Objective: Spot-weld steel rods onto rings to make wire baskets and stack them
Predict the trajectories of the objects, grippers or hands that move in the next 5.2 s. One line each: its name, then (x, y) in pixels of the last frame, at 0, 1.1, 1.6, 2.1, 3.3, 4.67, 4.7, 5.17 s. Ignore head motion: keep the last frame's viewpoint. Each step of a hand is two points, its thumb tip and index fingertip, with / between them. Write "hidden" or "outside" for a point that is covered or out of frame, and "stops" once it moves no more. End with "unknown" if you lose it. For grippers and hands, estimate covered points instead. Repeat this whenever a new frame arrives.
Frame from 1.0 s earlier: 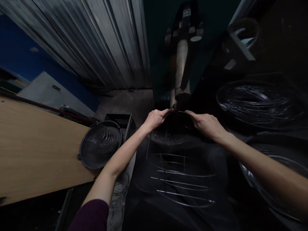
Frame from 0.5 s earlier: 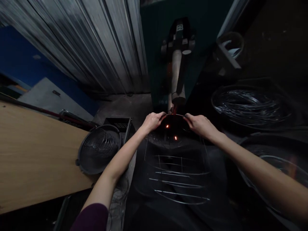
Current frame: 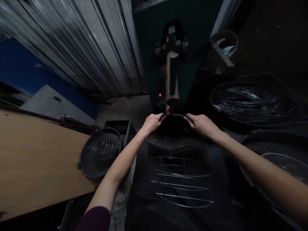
round wire basket with arched handle: (179, 169) (162, 144) (159, 143) (162, 135) (160, 129) (161, 142) (161, 142) (164, 142)
left hand: (165, 118)/(165, 117) (143, 145)/(143, 149) (139, 143)/(142, 147) (139, 131)/(146, 135) (142, 122)/(148, 129) (138, 146)/(145, 143) (137, 143)/(146, 143) (141, 136)/(148, 143)
right hand: (186, 120)/(187, 123) (273, 163)/(270, 164) unknown

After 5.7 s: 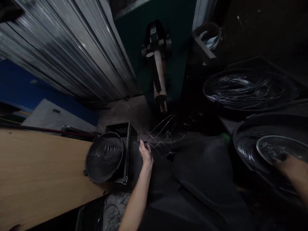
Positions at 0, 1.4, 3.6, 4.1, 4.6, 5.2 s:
round wire basket frame: hidden hidden hidden hidden (157, 145) (179, 156)
right hand: (265, 141)/(272, 149) (164, 116)/(169, 117) unknown

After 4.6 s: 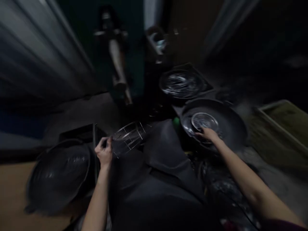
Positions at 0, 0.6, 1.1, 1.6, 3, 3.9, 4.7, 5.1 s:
round wire basket frame: (128, 137) (149, 143) (139, 149) (139, 149) (136, 123) (132, 114) (130, 115) (134, 116)
U-shaped steel rod: hidden hidden hidden (156, 103) (138, 108) (137, 105) (132, 109) (135, 107)
left hand: (112, 138)/(112, 142) (137, 138)/(138, 138) unknown
right hand: (200, 121)/(200, 122) (197, 135)/(198, 135) unknown

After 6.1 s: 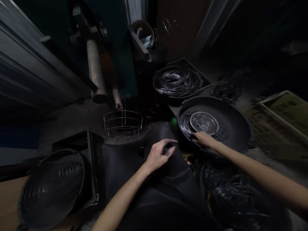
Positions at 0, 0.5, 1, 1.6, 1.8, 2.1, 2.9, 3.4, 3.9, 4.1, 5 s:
round wire basket frame: (123, 124) (123, 124) (123, 124) (123, 124) (126, 126) (124, 125) (122, 126) (122, 126) (146, 150) (162, 164) (142, 160)
U-shaped steel rod: (125, 112) (125, 112) (125, 112) (125, 112) (126, 117) (122, 116) (119, 116) (121, 117) (140, 98) (154, 115) (138, 132)
U-shaped steel rod: hidden hidden hidden (130, 94) (126, 105) (121, 112) (116, 116) (119, 117) (138, 100) (155, 120) (137, 133)
left hand: (175, 149)/(177, 144) (170, 149)/(172, 144) (192, 134)/(191, 126) (116, 136)/(112, 122) (117, 127)/(105, 109) (115, 127)/(98, 115) (112, 125)/(96, 113) (113, 124)/(97, 112) (144, 170)/(145, 159) (121, 160)/(109, 134) (132, 144)/(133, 135)
right hand: (194, 137)/(192, 136) (198, 140)/(194, 140) (196, 96)/(191, 109) (127, 106)/(130, 108) (118, 99)/(125, 100) (111, 101)/(120, 101) (111, 102)/(119, 101) (111, 99)/(118, 99) (158, 120)/(162, 119) (172, 122)/(173, 122) (131, 124)/(130, 120)

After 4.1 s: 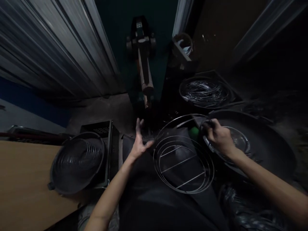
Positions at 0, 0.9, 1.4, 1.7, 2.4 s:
round wire basket frame: (183, 164) (162, 155) (155, 156) (158, 154) (157, 139)
U-shaped steel rod: (180, 116) (159, 130) (153, 126) (160, 124) (154, 111)
U-shaped steel rod: (184, 120) (162, 130) (156, 126) (164, 125) (157, 110)
left hand: (153, 145)/(143, 123) (161, 136)/(159, 129) (159, 132)/(157, 133) (150, 152)/(151, 142) (150, 141)/(144, 125)
right hand: (203, 125)/(203, 125) (155, 121)/(154, 117) (155, 151)/(153, 150) (157, 143)/(159, 145) (149, 117)/(154, 117)

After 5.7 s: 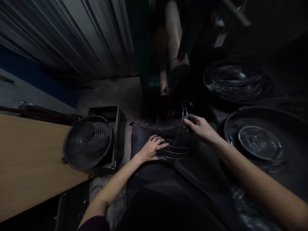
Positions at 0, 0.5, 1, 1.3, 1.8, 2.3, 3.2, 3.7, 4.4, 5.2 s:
round wire basket frame: (174, 144) (172, 148) (175, 150) (180, 164) (175, 169) (182, 165) (180, 161) (181, 163) (176, 158) (184, 164)
U-shaped steel rod: (182, 112) (166, 118) (177, 111) (180, 117) (176, 118) (170, 103) (171, 95) (170, 95) (168, 94) (176, 99)
U-shaped steel rod: (186, 112) (173, 118) (178, 112) (182, 118) (177, 119) (171, 104) (172, 96) (171, 96) (169, 95) (178, 100)
left hand: (165, 159)/(168, 142) (171, 129)/(168, 132) (171, 123)/(174, 127) (163, 120)/(164, 128) (164, 121)/(169, 116) (159, 108)/(165, 102) (158, 100)/(162, 96) (157, 99)/(162, 95) (159, 98)/(157, 97) (154, 109)/(154, 107)
right hand: (181, 119)/(183, 122) (174, 136)/(174, 136) (197, 121)/(189, 116) (198, 120)/(188, 115) (183, 123)/(181, 123) (186, 108)/(176, 101) (184, 101)/(177, 93) (184, 99)/(175, 94) (177, 97)/(176, 97) (196, 108)/(197, 115)

